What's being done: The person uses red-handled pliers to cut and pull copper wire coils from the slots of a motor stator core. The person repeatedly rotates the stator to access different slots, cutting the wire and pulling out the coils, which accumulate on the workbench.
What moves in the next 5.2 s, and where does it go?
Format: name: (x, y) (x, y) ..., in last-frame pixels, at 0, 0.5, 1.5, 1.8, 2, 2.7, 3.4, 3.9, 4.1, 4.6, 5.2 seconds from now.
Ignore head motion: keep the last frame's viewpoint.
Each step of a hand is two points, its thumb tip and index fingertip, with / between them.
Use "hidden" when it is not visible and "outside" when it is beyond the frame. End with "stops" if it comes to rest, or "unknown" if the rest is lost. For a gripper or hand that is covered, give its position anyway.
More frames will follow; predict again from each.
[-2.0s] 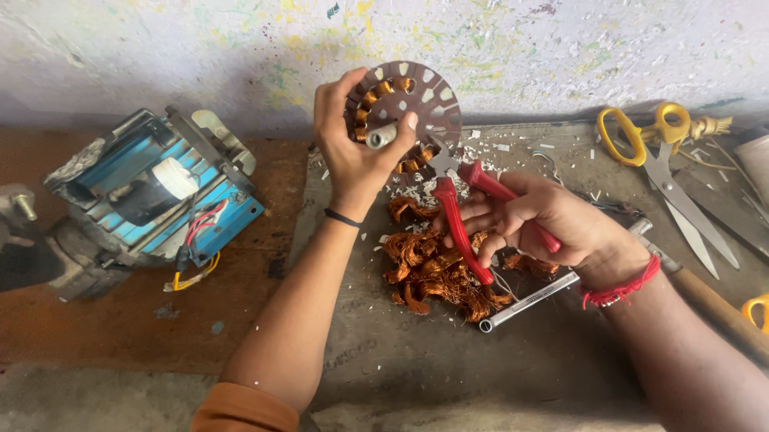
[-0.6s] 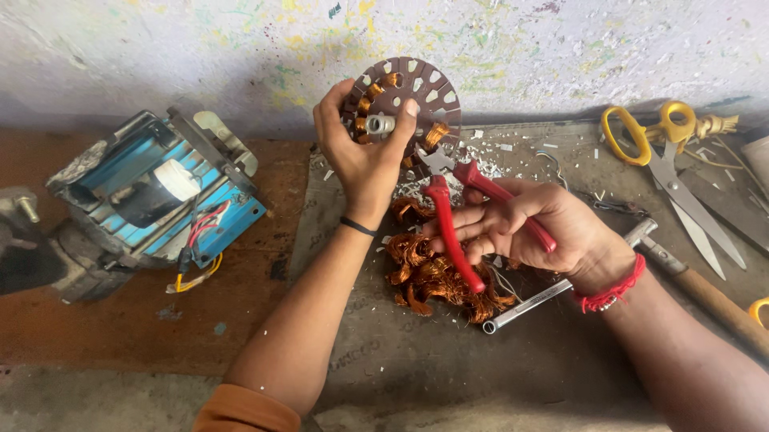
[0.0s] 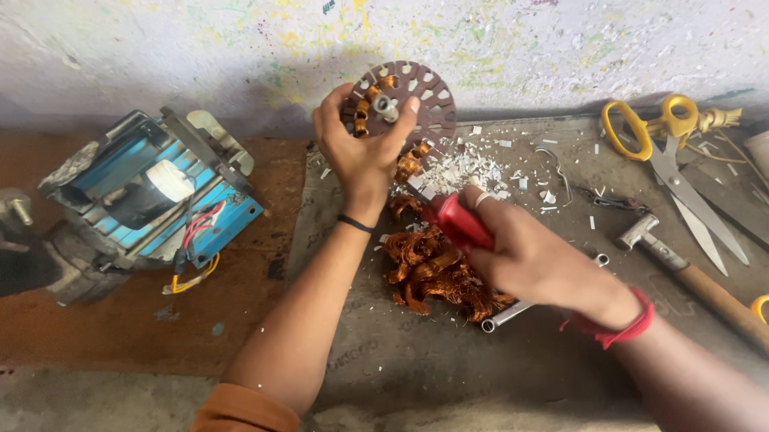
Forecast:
round slotted stator core with shaft: (400, 115) (410, 138) (408, 142) (397, 121) (404, 124) (404, 125) (404, 120) (403, 118) (397, 115) (393, 112) (412, 116)
red-handled cutting pliers: (454, 218) (511, 235) (560, 164) (507, 216) (496, 215) (486, 219) (485, 208) (476, 198) (477, 203) (460, 210) (465, 211)
copper wire coil: (412, 162) (455, 199) hidden hidden hidden hidden hidden hidden hidden hidden hidden
copper wire coil: hidden hidden (424, 167) (422, 152) (427, 157) (421, 165) (426, 157) (428, 143) (424, 137) (418, 128) (439, 142)
left hand: (414, 105)/(359, 85) (434, 131)/(379, 98) (423, 128)/(389, 120) (413, 117)/(363, 83) (421, 122)/(371, 85) (418, 128)/(371, 75) (415, 122)/(368, 75) (411, 104)/(379, 83) (401, 103)/(371, 90) (386, 95)/(354, 88) (417, 107)/(379, 90)
right hand: (474, 255)/(460, 228) (544, 259)/(509, 244) (579, 188)/(512, 145) (525, 222)/(476, 182) (518, 217)/(475, 181) (511, 231)/(464, 186) (517, 230)/(474, 177) (494, 217)/(463, 167) (500, 227)/(466, 162) (504, 237)/(445, 179) (502, 238)/(462, 179)

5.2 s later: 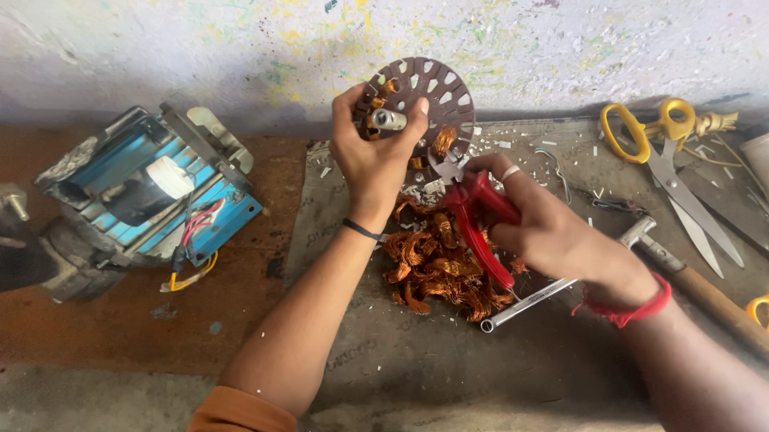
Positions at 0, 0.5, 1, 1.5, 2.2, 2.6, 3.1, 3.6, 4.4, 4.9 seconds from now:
round slotted stator core with shaft: (417, 114) (416, 110) (414, 112) (400, 116) (410, 136) (419, 135) (437, 138) (439, 139) (420, 126) (420, 130)
red-handled cutting pliers: (475, 209) (472, 203) (478, 205) (485, 223) (583, 186) (612, 194) stops
copper wire coil: (443, 140) (431, 152) (431, 150) (423, 189) hidden hidden hidden hidden hidden hidden
left hand: (423, 105)/(384, 87) (421, 99)/(382, 86) (414, 113)/(374, 94) (412, 103)/(362, 100) (431, 129)/(373, 105) (439, 126)/(379, 100) (463, 149)/(406, 99) (471, 149)/(409, 98) (419, 105)/(391, 110) (407, 94)/(460, 108)
right hand: (505, 238)/(466, 178) (484, 232)/(463, 179) (507, 232)/(467, 180) (515, 253)/(466, 203) (607, 193)/(568, 166) (532, 150)/(535, 137) (472, 181)/(472, 162) (469, 179)/(470, 161) (514, 165)/(512, 153) (474, 208)/(458, 143)

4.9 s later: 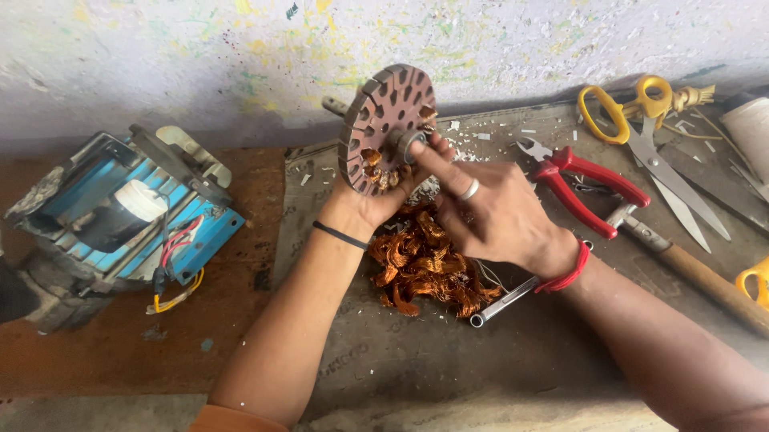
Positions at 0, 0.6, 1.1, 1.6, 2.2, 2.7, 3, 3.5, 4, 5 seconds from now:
round slotted stator core with shaft: (389, 128) (417, 140) (422, 121) (452, 131) (411, 138) (434, 156) (432, 152) (411, 131) (405, 130) (419, 144)
left hand: (371, 93)/(428, 103) (392, 103)/(442, 122) (416, 119)/(373, 100) (437, 141)/(405, 106) (386, 96)/(429, 118) (414, 114)/(449, 142) (410, 112)/(448, 136) (422, 121)/(382, 107) (432, 126)/(364, 92) (451, 154)/(388, 98)
right hand: (448, 202)/(422, 138) (464, 181)/(430, 122) (462, 166)/(460, 131) (513, 126)/(507, 139) (468, 161)/(471, 139) (463, 168)/(467, 162) (454, 189)/(455, 163) (471, 166)/(463, 136) (453, 168)/(450, 143) (470, 183)/(450, 165)

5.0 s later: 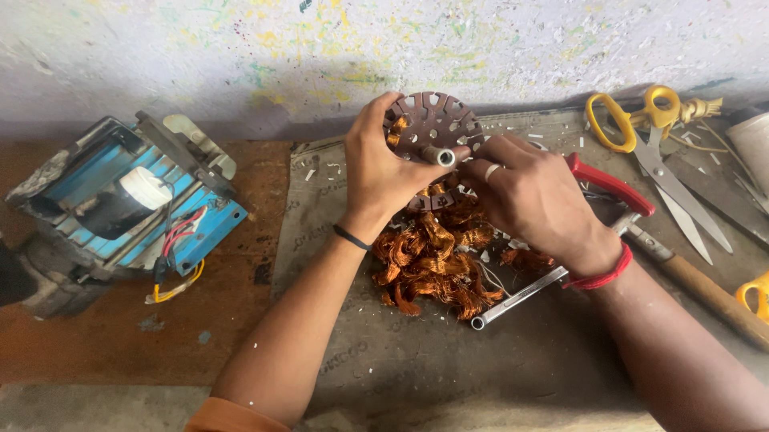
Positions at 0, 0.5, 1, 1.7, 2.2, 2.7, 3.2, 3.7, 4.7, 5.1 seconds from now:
round slotted stator core with shaft: (429, 145) (427, 143) (424, 143) (430, 149) (425, 138) (418, 132) (431, 131) (433, 138) (454, 156) (456, 158)
left hand: (461, 156)/(398, 96) (453, 148)/(395, 93) (453, 150)/(393, 93) (446, 158)/(404, 100) (448, 139)/(386, 89) (437, 127)/(367, 84) (454, 138)/(384, 88) (449, 132)/(394, 91) (432, 120)/(459, 138) (434, 125)/(452, 141)
right hand: (480, 187)/(461, 168) (480, 190)/(472, 156) (464, 189)/(458, 165) (466, 197)/(464, 166) (459, 177)/(462, 161) (471, 159)/(488, 137) (477, 164)/(485, 140) (487, 164)/(487, 141) (481, 171)/(491, 162) (487, 166)/(495, 164)

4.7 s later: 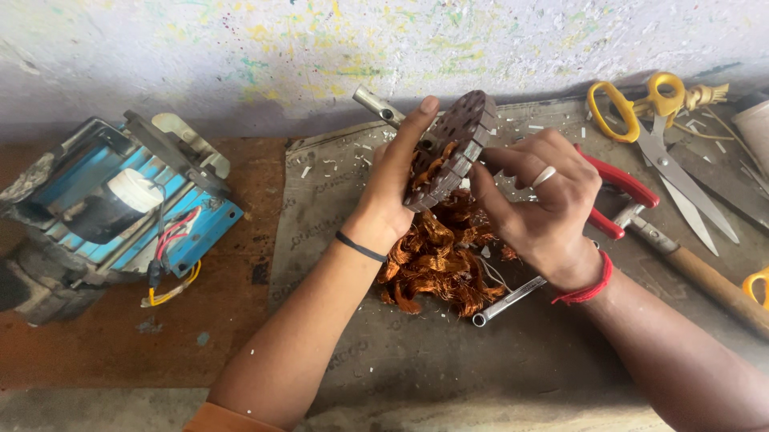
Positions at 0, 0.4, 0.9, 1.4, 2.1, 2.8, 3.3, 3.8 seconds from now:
round slotted stator core with shaft: (451, 150) (453, 152) (440, 144) (376, 116) (424, 132) (437, 143) (445, 150) (449, 157)
left hand: (427, 113)/(456, 131) (429, 119)/(449, 134) (415, 109)/(440, 124) (356, 84)/(413, 109) (406, 97)/(438, 129) (421, 114)/(438, 136) (429, 125)/(443, 139) (433, 123)/(455, 136)
right hand: (479, 166)/(489, 156) (485, 160)/(493, 158) (499, 162)/(503, 165) (496, 134)/(501, 118) (445, 227)/(446, 134) (457, 185)/(463, 149) (471, 171)/(473, 160) (479, 172)/(489, 170)

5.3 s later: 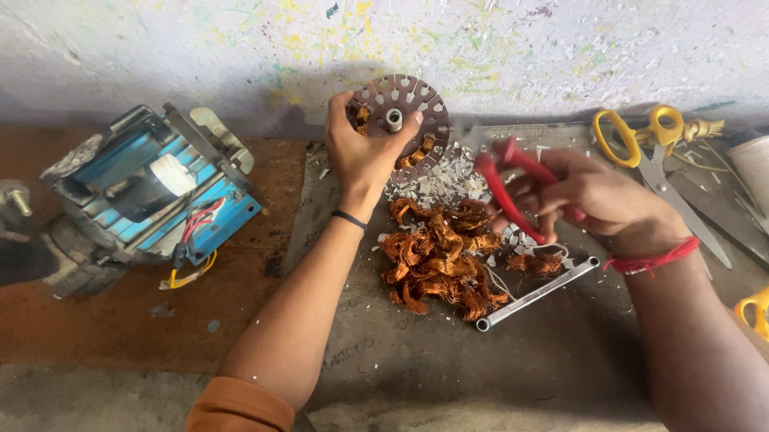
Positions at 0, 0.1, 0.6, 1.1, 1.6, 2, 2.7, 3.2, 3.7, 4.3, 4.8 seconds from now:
round slotted stator core with shaft: (398, 127) (399, 124) (415, 126) (407, 119) (397, 116) (407, 119) (388, 106) (397, 111) (403, 111) (385, 117) (399, 125)
red-handled cutting pliers: (513, 175) (505, 195) (505, 202) (485, 185) (484, 189) (480, 191) (462, 198) (471, 192) (467, 205) (514, 262) (559, 180)
copper wire coil: (428, 143) (427, 143) (436, 161) (436, 143) (429, 133) (436, 146) (418, 120) (430, 127) (418, 150) (450, 244) hidden
left hand: (416, 116)/(360, 95) (418, 118)/(358, 91) (437, 135)/(386, 79) (427, 114)/(363, 85) (410, 106)/(365, 86) (425, 114)/(376, 90) (387, 95)/(349, 86) (401, 102)/(361, 85) (409, 100)/(376, 91) (395, 101)/(350, 94) (423, 117)/(358, 94)
right hand: (535, 208)/(502, 190) (538, 212)/(517, 205) (529, 229)/(515, 216) (499, 203)/(493, 191) (505, 217)/(471, 176) (506, 221)/(474, 186) (504, 233)/(448, 189) (518, 227)/(450, 172) (493, 236)/(434, 154) (553, 278)/(499, 237) (580, 184)/(561, 155)

